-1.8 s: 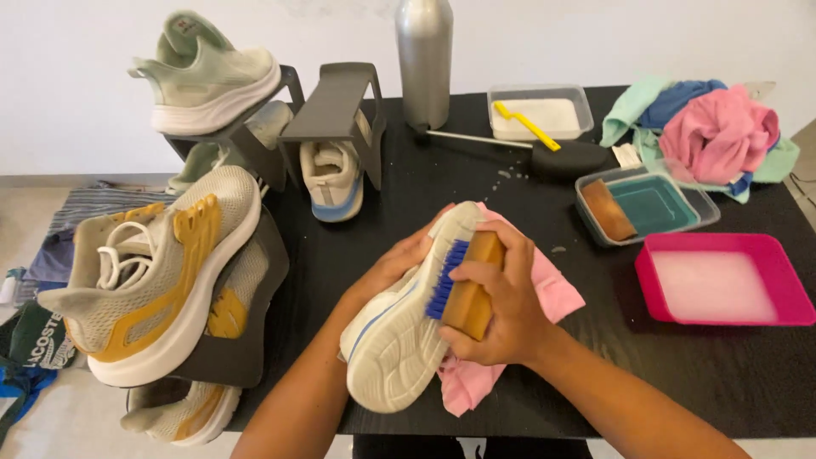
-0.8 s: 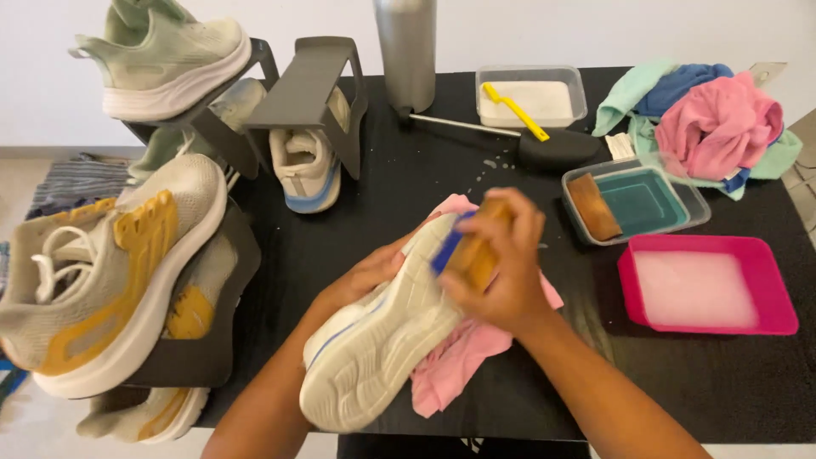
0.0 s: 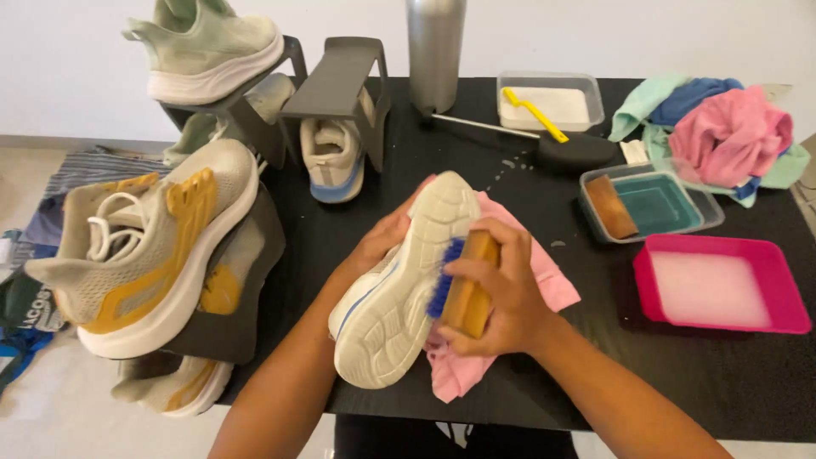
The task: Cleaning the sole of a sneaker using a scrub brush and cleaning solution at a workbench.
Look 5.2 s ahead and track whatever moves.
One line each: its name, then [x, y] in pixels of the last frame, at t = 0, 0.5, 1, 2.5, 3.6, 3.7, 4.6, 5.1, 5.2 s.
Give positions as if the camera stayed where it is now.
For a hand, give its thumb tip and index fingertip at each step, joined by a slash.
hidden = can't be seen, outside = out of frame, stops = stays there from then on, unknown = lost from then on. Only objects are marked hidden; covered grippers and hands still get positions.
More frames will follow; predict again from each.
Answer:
white sneaker with blue trim: [402, 283] [411, 270] [416, 267] [410, 288] [402, 311] [410, 316] [390, 158] [439, 166] [450, 168]
wooden scrub brush with blue bristles: [464, 283] [476, 269] [477, 253] [475, 258] [458, 281] [489, 244] [527, 202] [486, 225] [485, 227]
left hand: [408, 222]/[434, 183] [409, 211]/[426, 168] [423, 210]/[430, 170] [442, 222]/[457, 191] [451, 246]/[468, 221] [456, 242]/[474, 219] [366, 155]/[347, 104] [413, 128]/[412, 91] [433, 106]/[437, 62]
right hand: [435, 341]/[448, 267] [445, 318]/[479, 234] [444, 282]/[470, 233] [446, 301]/[470, 240] [424, 331]/[443, 269] [460, 279]/[478, 230] [493, 234]/[552, 168] [465, 268]/[499, 188] [463, 272]/[500, 190]

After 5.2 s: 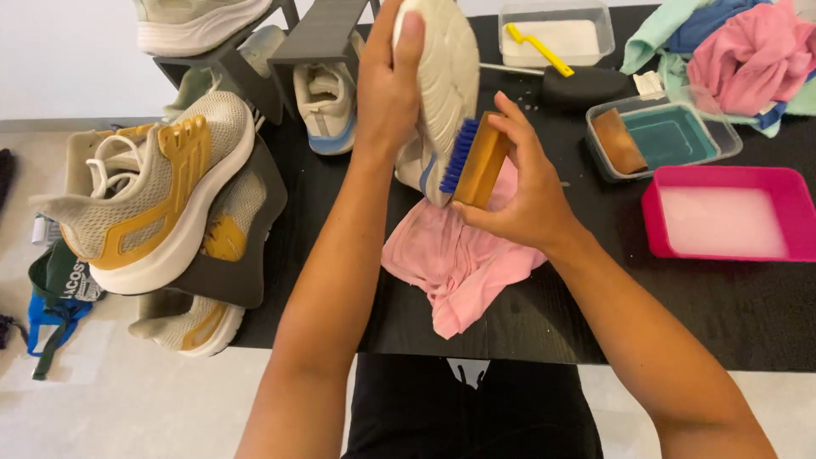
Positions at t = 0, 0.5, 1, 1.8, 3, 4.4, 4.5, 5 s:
white sneaker with blue trim: [436, 96] [455, 103] [431, 91] [446, 76] [442, 70] [387, 32] [402, 45] [385, 48]
wooden scrub brush with blue bristles: [476, 159] [485, 155] [474, 151] [492, 149] [481, 158] [535, 131] [540, 130] [520, 147]
left hand: [411, 23]/outside [437, 10]/[434, 55] outside outside [416, 3]/outside outside [358, 4]/outside [331, 26]/outside
right hand: [455, 207]/[489, 118] [467, 204]/[486, 142] [476, 174]/[508, 114] [495, 167]/[498, 119] [480, 177]/[487, 125] [538, 135]/[571, 77] [544, 130]/[577, 74] [516, 157]/[542, 102]

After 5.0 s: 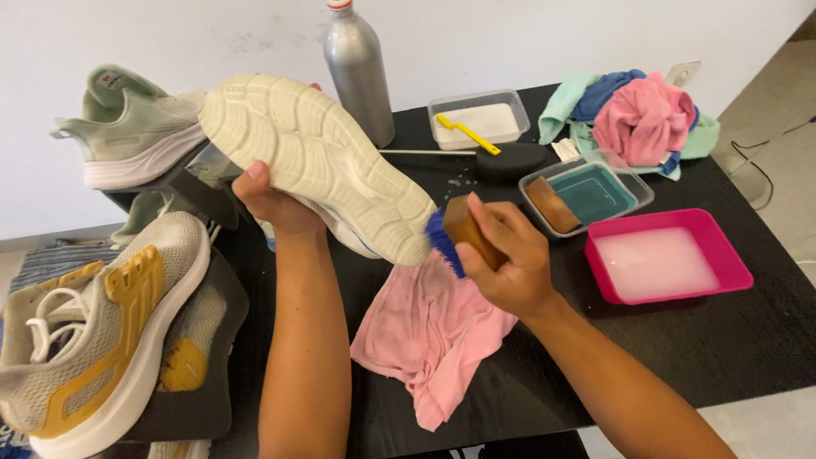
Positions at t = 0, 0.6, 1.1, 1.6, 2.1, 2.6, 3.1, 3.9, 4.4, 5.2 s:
white sneaker with blue trim: [325, 166] [389, 193] [408, 187] [425, 183] [398, 188] [388, 184] [390, 184] [392, 192] [385, 192] [394, 199]
wooden scrub brush with blue bristles: [462, 236] [463, 235] [464, 236] [542, 177] [527, 73] [482, 93] [478, 93] [499, 79] [464, 68] [430, 176]
left hand: [272, 159]/[263, 85] [389, 184]/[370, 88] [422, 196]/[395, 105] [462, 214]/[416, 92] [404, 186]/[389, 122] [412, 190]/[390, 131] [405, 172]/[396, 121] [380, 138]/[391, 116] [309, 123]/[380, 110] [344, 120]/[400, 120]
right hand: [460, 244]/[472, 196] [464, 241]/[478, 191] [460, 242]/[470, 189] [542, 172]/[570, 118] [522, 71]/[554, 37] [477, 110]/[489, 82] [473, 109]/[484, 79] [494, 83]/[513, 55] [468, 67]/outside [424, 191]/[436, 143]

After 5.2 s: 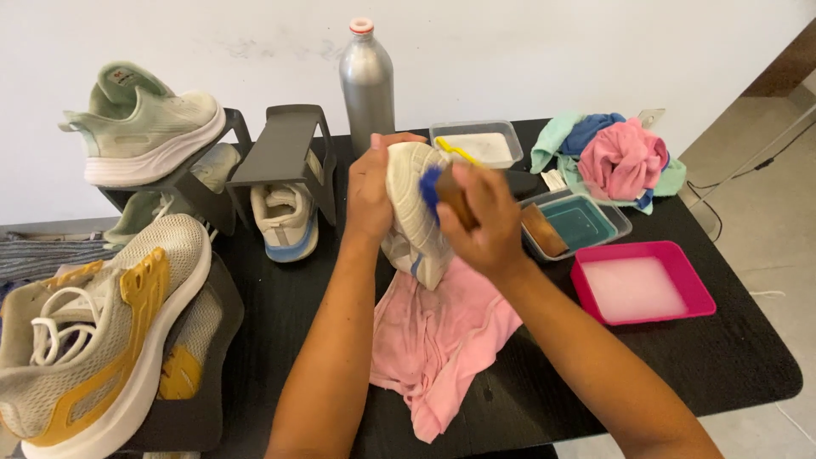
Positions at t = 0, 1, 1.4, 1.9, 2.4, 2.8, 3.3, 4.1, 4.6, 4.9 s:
white sneaker with blue trim: [414, 214] [433, 214] [435, 214] [434, 220] [439, 219] [436, 215] [439, 217] [435, 221] [430, 218] [425, 215]
wooden scrub brush with blue bristles: [447, 195] [474, 201] [475, 183] [462, 179] [476, 186] [474, 206] [487, 196] [466, 179] [465, 182] [465, 213]
left hand: [376, 137]/[424, 141] [408, 143]/[451, 150] [414, 142]/[457, 150] [405, 145]/[446, 154] [418, 143]/[459, 153] [413, 140]/[457, 150] [414, 144]/[455, 152] [408, 148]/[449, 156] [398, 141]/[444, 149] [391, 140]/[440, 149]
right hand: [440, 209]/[457, 165] [461, 210]/[484, 175] [460, 191]/[479, 157] [443, 187]/[453, 152] [464, 198]/[479, 164] [461, 214]/[471, 186] [477, 200]/[490, 173] [449, 185]/[454, 155] [448, 182]/[460, 146] [452, 220]/[464, 191]

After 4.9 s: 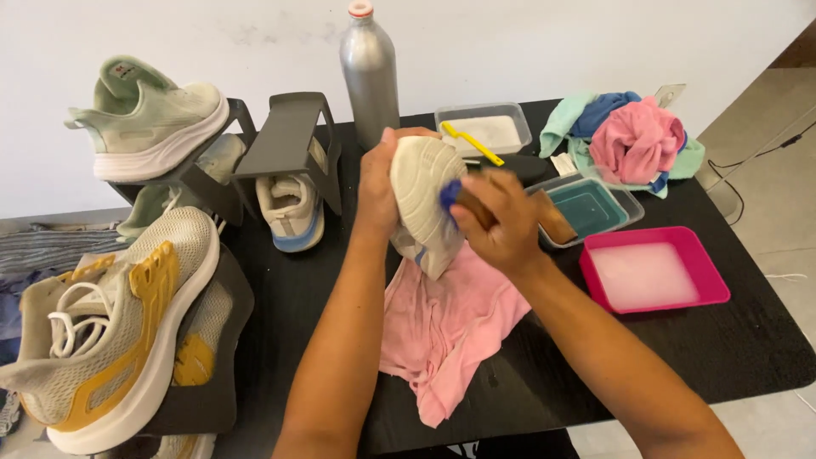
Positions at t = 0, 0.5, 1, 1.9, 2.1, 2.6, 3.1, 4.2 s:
white sneaker with blue trim: [426, 204] [440, 196] [450, 200] [444, 200] [446, 208] [455, 204] [428, 191] [431, 197]
wooden scrub brush with blue bristles: [467, 201] [467, 237] [477, 233] [471, 219] [473, 197] [479, 239] [448, 253] [478, 205]
left hand: [389, 128]/[440, 136] [408, 128]/[450, 139] [418, 134]/[465, 144] [418, 134]/[457, 134] [425, 139]/[464, 135] [423, 137]/[468, 139] [386, 126]/[430, 129] [386, 128]/[435, 138]
right hand: [454, 209]/[465, 178] [467, 234]/[480, 204] [474, 232]/[488, 203] [459, 213]/[471, 171] [463, 174]/[476, 134] [472, 233]/[490, 201] [434, 265]/[445, 241] [458, 209]/[483, 183]

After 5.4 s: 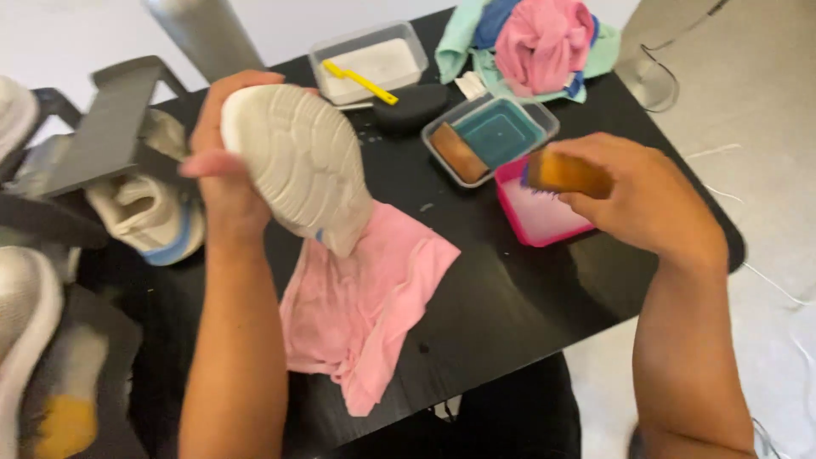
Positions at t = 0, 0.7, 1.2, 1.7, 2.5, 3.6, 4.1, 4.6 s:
white sneaker with blue trim: [302, 166] [305, 169] [306, 171] [306, 174] [307, 175] [305, 172] [297, 178] [285, 171]
wooden scrub brush with blue bristles: [565, 173] [589, 158] [608, 153] [612, 161] [670, 139] [627, 156] [364, 90] [346, 171]
left hand: [196, 179]/[275, 85] [164, 126]/[281, 110] [180, 118]/[288, 112] [186, 115]/[283, 106] [188, 115]/[284, 109] [189, 108]/[284, 110] [203, 99]/[293, 116] [196, 87]/[257, 126]
right hand: [564, 197]/[549, 149] [598, 187]/[575, 137] [598, 182]/[622, 141] [597, 179]/[642, 136] [647, 152]/[721, 130] [607, 167]/[661, 146] [370, 117]/[389, 12] [342, 185]/[344, 140]

